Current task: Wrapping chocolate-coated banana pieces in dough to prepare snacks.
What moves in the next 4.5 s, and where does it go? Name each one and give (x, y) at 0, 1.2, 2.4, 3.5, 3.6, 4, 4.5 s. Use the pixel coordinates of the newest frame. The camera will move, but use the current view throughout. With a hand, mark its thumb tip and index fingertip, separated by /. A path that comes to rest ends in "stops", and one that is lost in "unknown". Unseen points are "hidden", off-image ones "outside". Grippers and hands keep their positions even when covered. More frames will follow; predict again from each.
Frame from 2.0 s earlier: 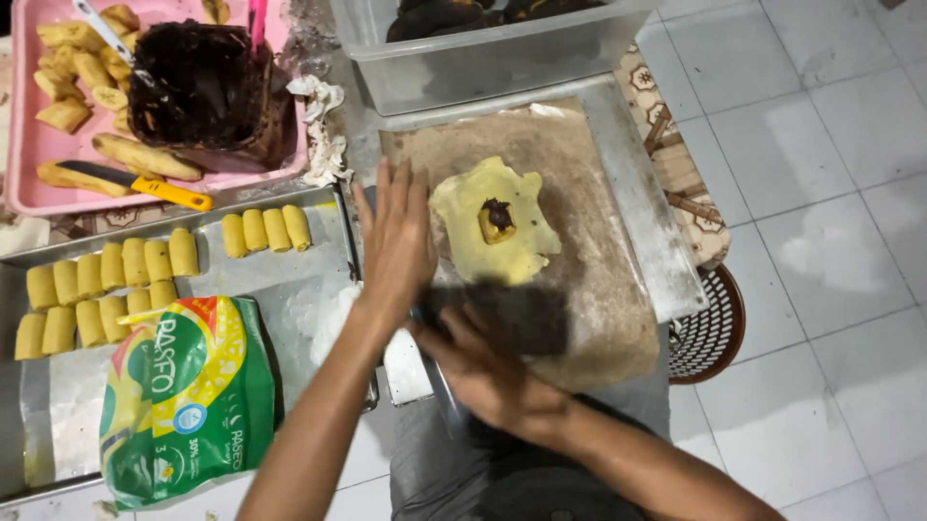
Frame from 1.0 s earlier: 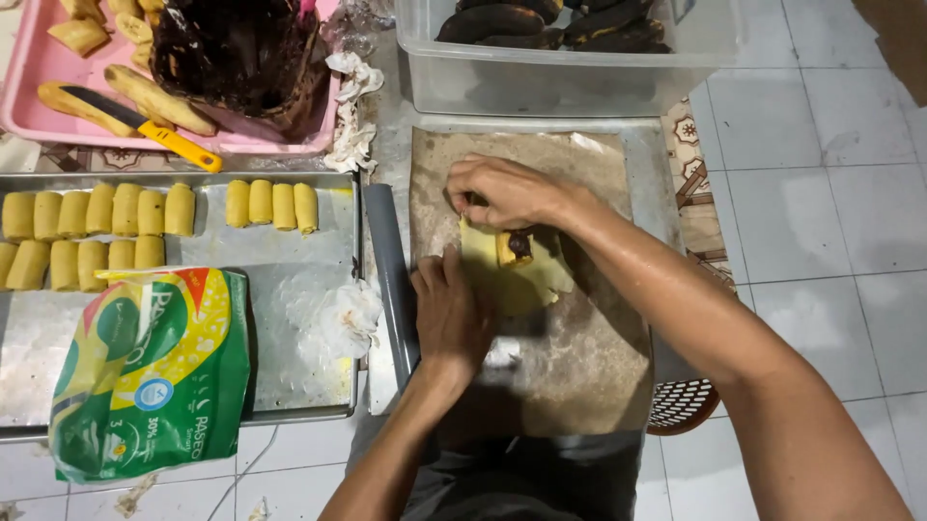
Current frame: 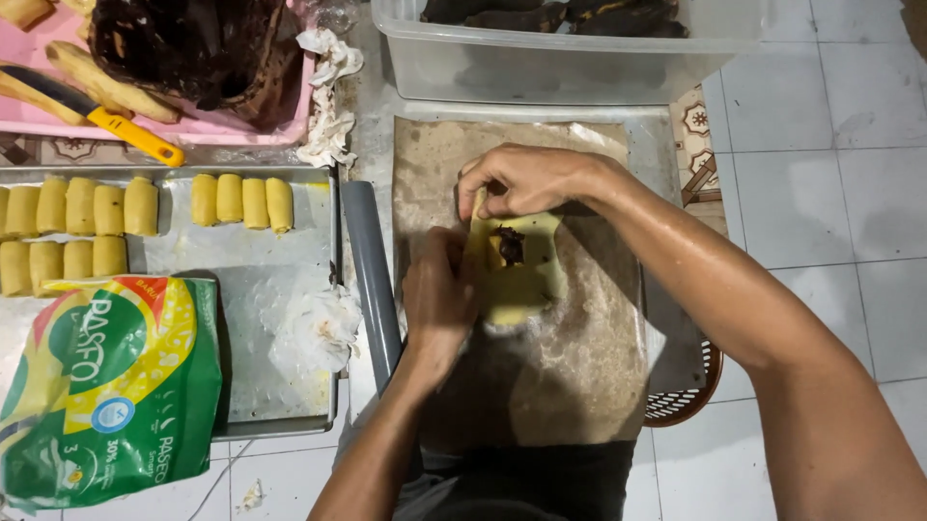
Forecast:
gray pipe rolling pin: (377, 311) (377, 311) (396, 334) (550, 326) (543, 327) (500, 333) (492, 307)
left hand: (473, 254)/(466, 247) (466, 269)/(466, 239) (389, 207)/(365, 186) (482, 199)/(504, 196) (480, 191)/(505, 191) (479, 160)/(489, 156) (516, 168)/(513, 166)
right hand: (484, 214)/(472, 221) (481, 211)/(470, 213) (377, 404)/(402, 332) (525, 397)/(572, 330) (520, 398)/(563, 329) (492, 380)/(513, 319) (477, 357)/(502, 285)

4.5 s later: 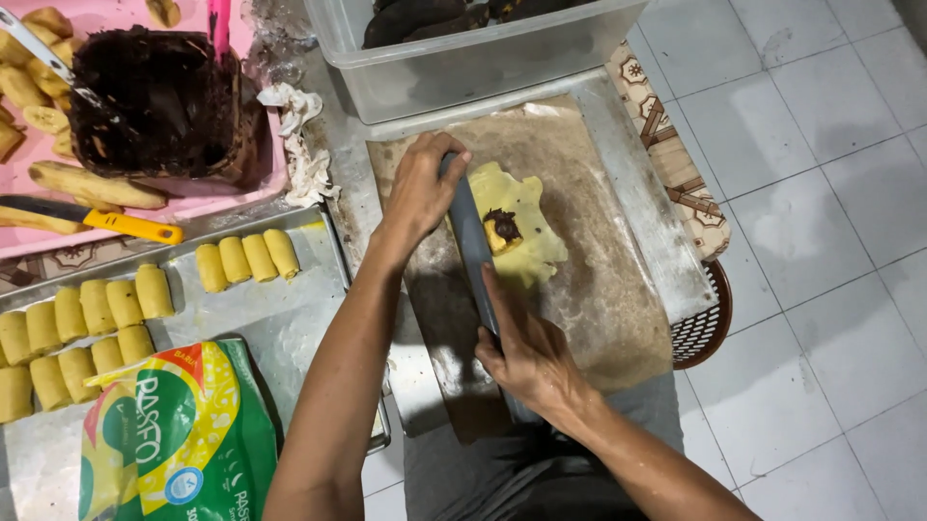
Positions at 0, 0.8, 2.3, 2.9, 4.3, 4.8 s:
gray pipe rolling pin: (482, 282) (464, 258) (471, 297) (483, 283) (459, 266) (461, 287)
left hand: (464, 155)/(462, 155) (461, 156)/(446, 159) (460, 181)/(447, 165) (469, 169)/(464, 160) (438, 164)/(448, 162) (421, 191)/(439, 170)
right hand: (485, 332)/(485, 259) (465, 304)/(461, 254) (471, 332)/(460, 289) (485, 325)/(485, 266) (462, 302)/(451, 265) (465, 317)/(446, 280)

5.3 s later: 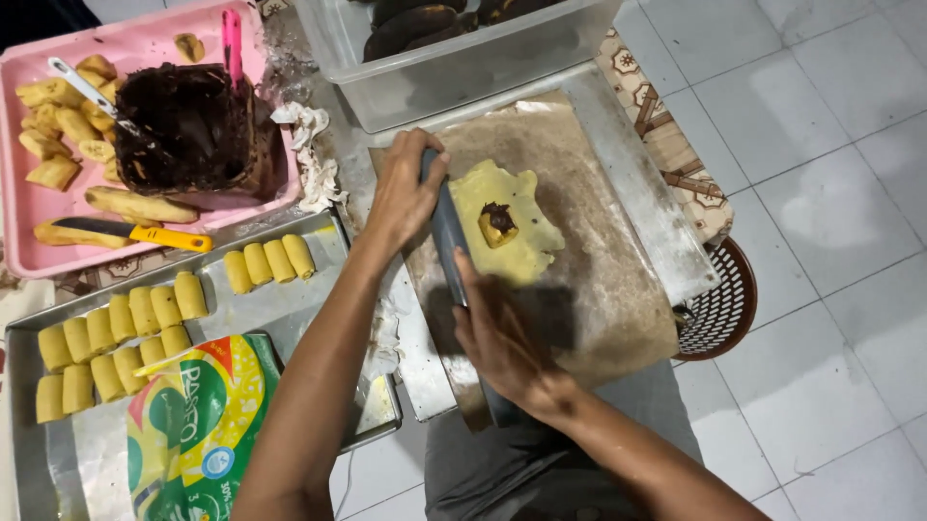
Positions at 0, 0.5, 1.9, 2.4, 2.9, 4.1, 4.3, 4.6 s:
gray pipe rolling pin: (461, 279) (445, 290) (431, 268) (432, 270) (441, 269) (457, 263) (452, 257) (439, 235)
left hand: (446, 159)/(440, 152) (402, 208)/(416, 194) (417, 191)/(415, 193) (410, 196)/(410, 197) (420, 204)/(418, 203) (454, 158)/(434, 124) (454, 157)/(431, 122) (441, 161)/(431, 127)
right hand: (456, 312)/(454, 249) (482, 289)/(469, 236) (474, 257)/(466, 216) (477, 260)/(465, 220) (494, 260)/(481, 214) (467, 300)/(467, 244) (459, 293)/(461, 245) (448, 286)/(447, 246)

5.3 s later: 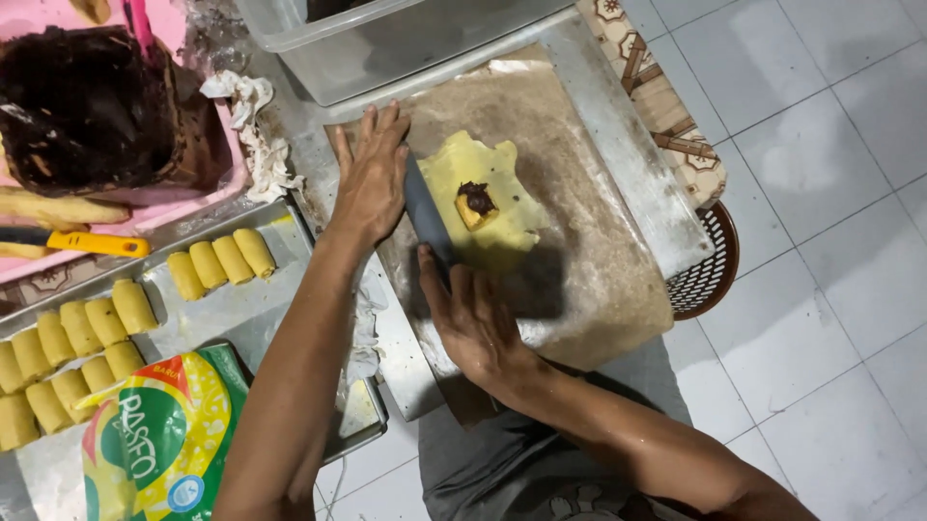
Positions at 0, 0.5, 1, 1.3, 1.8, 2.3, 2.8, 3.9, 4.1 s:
gray pipe rolling pin: (437, 253) (448, 275) (444, 286) (432, 299) (380, 296) stops
left hand: (402, 146)/(409, 118) (390, 181)/(394, 148) (429, 207)/(416, 165) (403, 221)/(393, 181) (473, 290)/(442, 240) (475, 296)/(435, 241) (464, 268)/(422, 216) (447, 234)/(436, 235) (453, 260)/(441, 244)
right hand: (443, 280)/(420, 248) (435, 297)/(421, 258) (450, 316)/(416, 291) (507, 207)/(476, 186) (434, 173)/(408, 185) (440, 189)/(426, 208) (431, 200)/(433, 200) (431, 190)/(427, 205) (432, 187)/(424, 203)

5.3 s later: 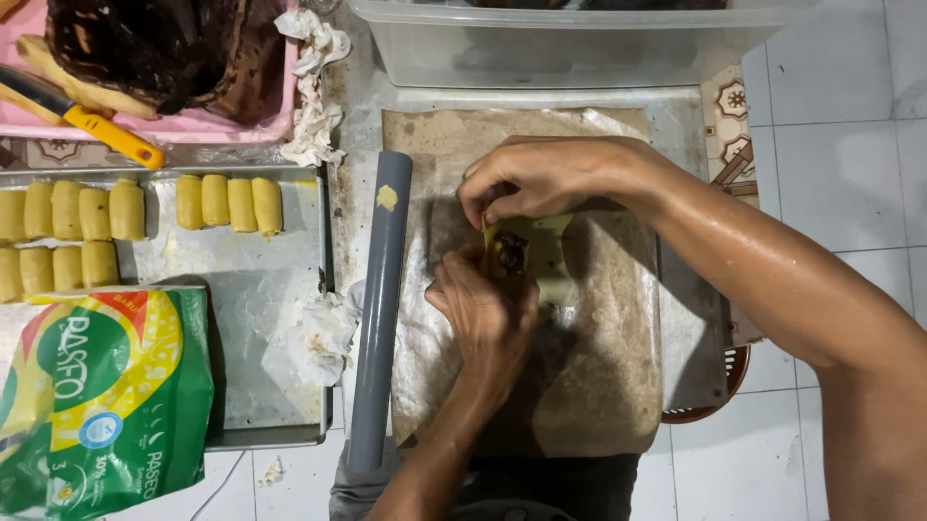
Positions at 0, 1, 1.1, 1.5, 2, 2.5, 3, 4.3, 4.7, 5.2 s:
yellow dough sheet with chocolate banana filling: (523, 255) (525, 254) (525, 254) (525, 254) (522, 251) (525, 250) (547, 270) (553, 262) (548, 259) (543, 258)
left hand: (534, 283)/(488, 252) (521, 275)/(506, 266) (514, 273)/(504, 258) (515, 272)/(517, 252) (518, 274)/(491, 239) (523, 274)/(487, 234) (520, 296)/(491, 248) (568, 211)/(570, 206) (566, 201)/(576, 204) (569, 200)/(585, 198)
right hand: (492, 217)/(479, 229) (512, 222)/(502, 229) (512, 217)/(500, 226) (515, 216)/(501, 221) (518, 212)/(499, 217) (540, 186)/(516, 191) (596, 221)/(582, 202) (600, 207)/(608, 203) (576, 280)/(589, 267) (580, 281)/(590, 275)

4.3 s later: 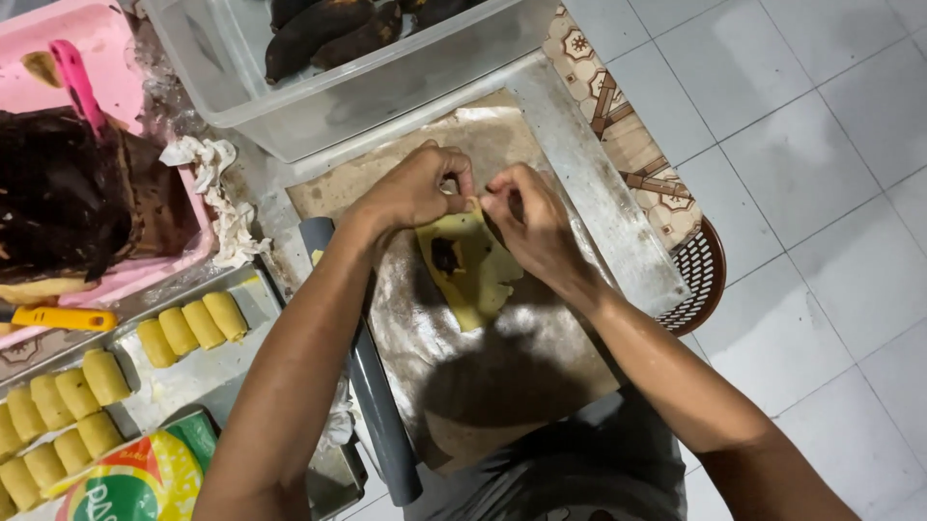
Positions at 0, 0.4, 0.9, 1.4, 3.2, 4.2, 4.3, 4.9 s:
gray pipe rolling pin: (362, 365) (362, 365) (362, 365) (362, 365) (350, 357) (376, 348) (377, 348) (441, 299)
left hand: (462, 212)/(460, 207) (453, 204)/(461, 204) (461, 202)/(473, 193) (457, 201)/(465, 190) (271, 365)/(324, 320) (328, 276)/(321, 272) (319, 271)/(322, 263) (319, 254)/(330, 248)
right hand: (482, 196)/(490, 190) (499, 265)/(503, 249) (502, 264)/(507, 255) (514, 253)/(490, 240) (315, 490)/(295, 474) (379, 430)/(385, 344) (384, 425)/(393, 348) (462, 382)/(470, 324)

